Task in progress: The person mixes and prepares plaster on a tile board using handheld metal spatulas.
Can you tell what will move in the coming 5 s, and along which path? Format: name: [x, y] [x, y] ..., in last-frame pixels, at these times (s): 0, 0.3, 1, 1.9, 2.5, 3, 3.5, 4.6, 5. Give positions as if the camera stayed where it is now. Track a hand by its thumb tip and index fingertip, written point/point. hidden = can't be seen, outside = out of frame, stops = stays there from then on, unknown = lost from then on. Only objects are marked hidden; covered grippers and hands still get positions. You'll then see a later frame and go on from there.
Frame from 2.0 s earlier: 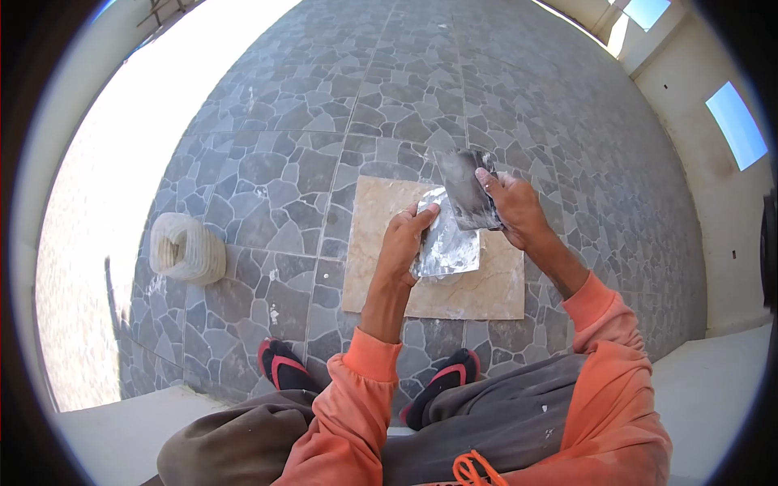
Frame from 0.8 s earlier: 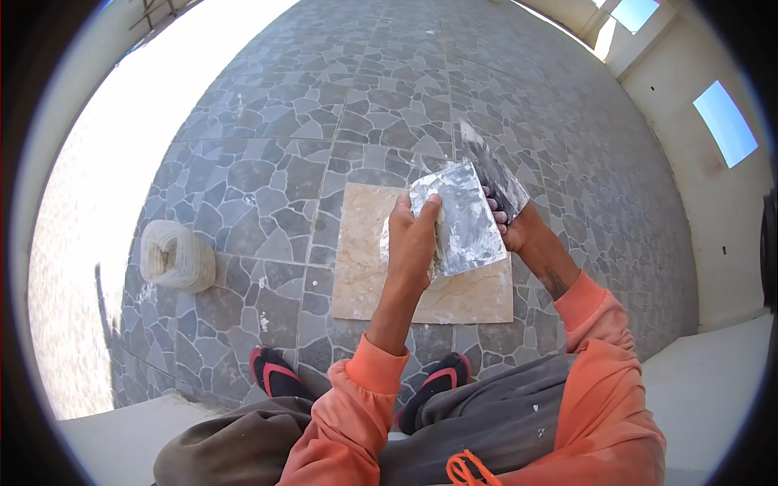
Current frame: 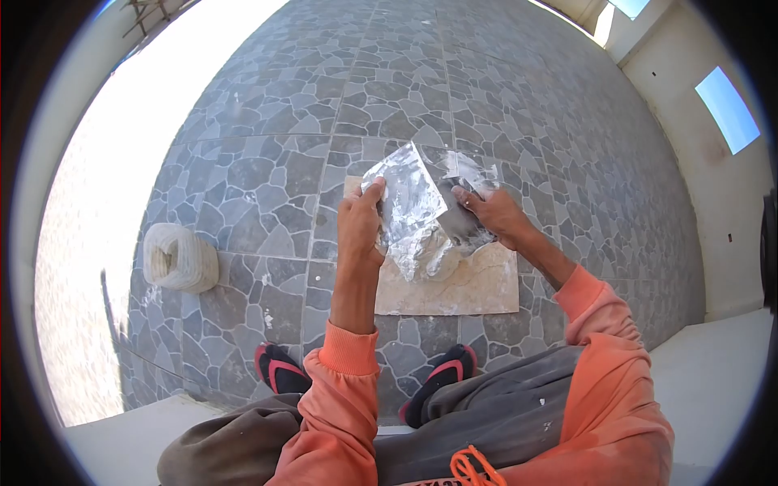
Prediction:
silver plaster-speckled metal spatula: [406, 197] [387, 193] [398, 193] [448, 209] [395, 191] [368, 189] [385, 195] [429, 208] [427, 211]
dark steel spatula: [459, 209] [474, 191] [485, 166] [487, 175] [489, 139] [439, 199] [463, 171] [451, 166] [445, 169]
left hand: [379, 180]/[386, 180] [362, 180]/[368, 178] [369, 178]/[362, 174] [422, 193]/[419, 187] [368, 181]/[377, 178] [342, 181]/[350, 174] [370, 177]/[361, 171] [411, 184]/[403, 179] [411, 184]/[403, 175]
right hand: [456, 189]/[466, 212] [472, 168]/[470, 197] [485, 159]/[490, 186] [503, 162]/[498, 184] [481, 169]/[477, 157] [459, 216]/[443, 189] [479, 185]/[485, 185] [476, 182]/[460, 163] [474, 186]/[458, 169]

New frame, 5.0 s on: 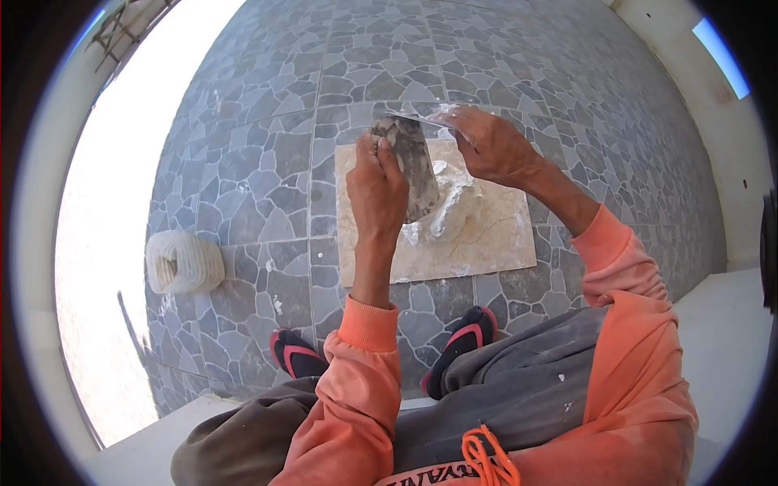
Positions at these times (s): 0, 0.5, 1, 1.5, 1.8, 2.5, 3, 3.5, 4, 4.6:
silver plaster-speckled metal spatula: [408, 168] [407, 171] [401, 163] [386, 147] [387, 142] [390, 143] [380, 163] [400, 170] [398, 176] [385, 166]
dark steel spatula: [422, 118] [422, 128] [417, 148] [419, 169] [423, 172] [434, 173] [459, 166] [461, 167] [454, 152] [457, 169]
left hand: [384, 141]/[376, 133] [385, 143]/[385, 141] [375, 128]/[378, 138] [365, 125]/[357, 120] [363, 120]/[353, 115] [367, 123]/[359, 120] [351, 147]/[346, 150] [388, 180]/[390, 169] [392, 191]/[389, 188] [377, 162]/[370, 150]
right hand: [459, 132]/[437, 116] [457, 142]/[436, 130] [458, 158]/[432, 146] [459, 172]/[431, 165] [461, 176]/[434, 170] [467, 179]/[443, 175] [478, 170]/[469, 159] [472, 164]/[472, 162] [476, 159]/[469, 149] [467, 167]/[466, 165]

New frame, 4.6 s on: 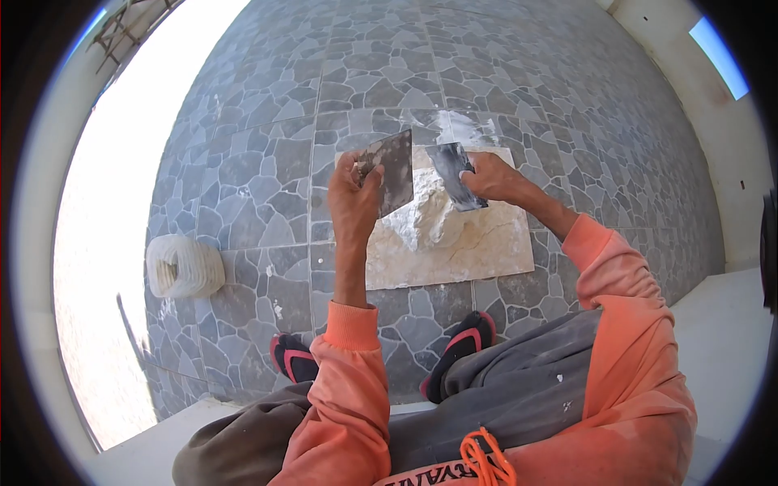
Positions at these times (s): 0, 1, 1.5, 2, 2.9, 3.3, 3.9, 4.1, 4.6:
silver plaster-speckled metal spatula: [385, 173] [419, 182] [417, 179] [380, 183] [385, 141] [333, 111] [319, 267] [327, 284] [333, 302]
dark steel spatula: [456, 176] [479, 154] [457, 171] [472, 170] [493, 188] [503, 183] [479, 248] [499, 248] [494, 219]
left hand: [378, 169]/[371, 157] [403, 193]/[409, 186] [398, 193]/[402, 185] [364, 167]/[361, 161] [352, 120]/[364, 123] [337, 53]/[332, 74] [307, 230]/[316, 238] [318, 248]/[326, 253] [323, 266]/[327, 267]
right hand: [465, 174]/[465, 171] [508, 153]/[496, 147] [493, 172]/[476, 169] [486, 167]/[484, 165] [498, 171]/[491, 172] [524, 189]/[513, 182] [486, 255]/[489, 247] [505, 243]/[502, 239] [499, 214]/[497, 210]

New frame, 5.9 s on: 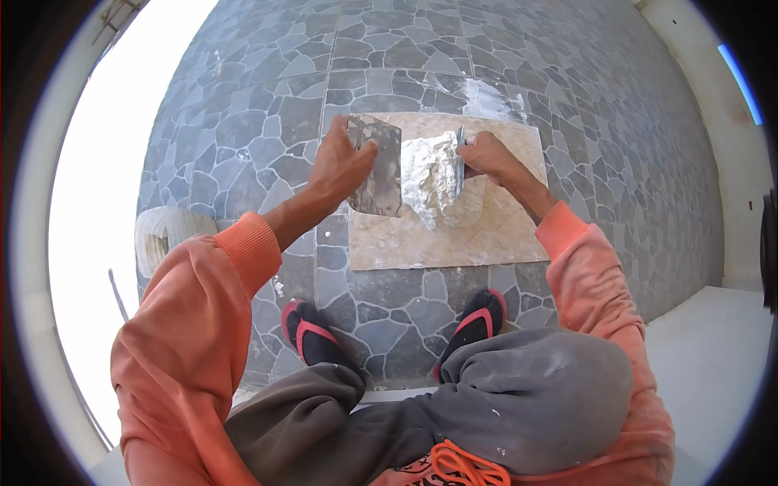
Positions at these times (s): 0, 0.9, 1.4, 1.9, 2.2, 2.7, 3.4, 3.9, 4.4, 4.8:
silver plaster-speckled metal spatula: [377, 165] [416, 134] [419, 141] [442, 166] [442, 165] [421, 148] [396, 119] [437, 156] [426, 126] [420, 120]
dark steel spatula: [461, 162] [512, 235] [472, 222] [456, 192] [459, 159] [475, 242] [435, 213] [450, 166] [514, 186] [497, 177]
lump of white plaster: [433, 177] [445, 177] [448, 180] [449, 178] [434, 177] [436, 183] [430, 167] [415, 148] [442, 168] [440, 167]
left hand: [372, 142]/[351, 124] [413, 123]/[403, 98] [422, 127]/[411, 101] [445, 149]/[444, 127] [441, 151]/[442, 132] [417, 146]/[418, 123] [397, 109]/[396, 89] [431, 158]/[441, 135] [412, 129]/[417, 106] [417, 111]/[410, 88]
right hand: [457, 151]/[452, 157] [523, 232]/[520, 227] [480, 222]/[477, 212] [463, 189]/[459, 183] [450, 166]/[445, 160] [485, 246]/[485, 239] [443, 214]/[448, 199] [442, 169]/[437, 165] [525, 188]/[522, 181] [505, 174]/[500, 165]

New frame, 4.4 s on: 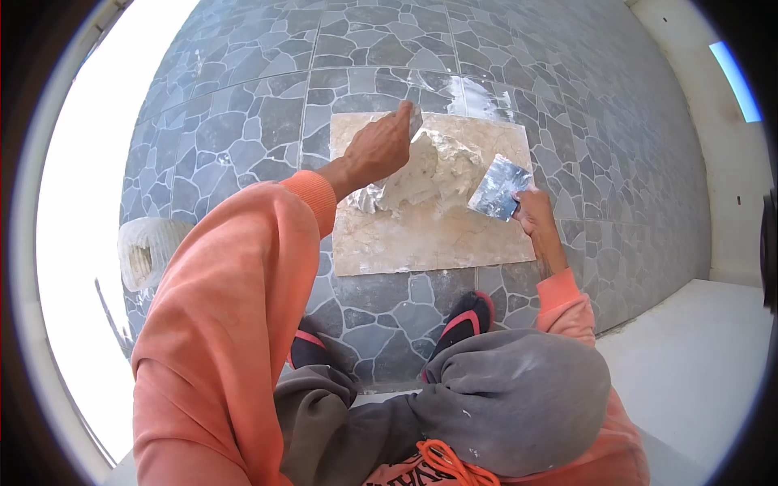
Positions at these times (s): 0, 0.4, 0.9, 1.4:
silver plaster-speckled metal spatula: [411, 129] [405, 123] [441, 125] hidden
dark steel spatula: [501, 187] [483, 177] [457, 161] [467, 130]
left hand: [396, 133]/[402, 108] [402, 114]/[395, 89] [434, 124]/[433, 105] [414, 119]/[413, 100]
right hand: [512, 190]/[509, 182] [491, 174]/[486, 165] [465, 154]/[458, 149] [482, 128]/[476, 124]

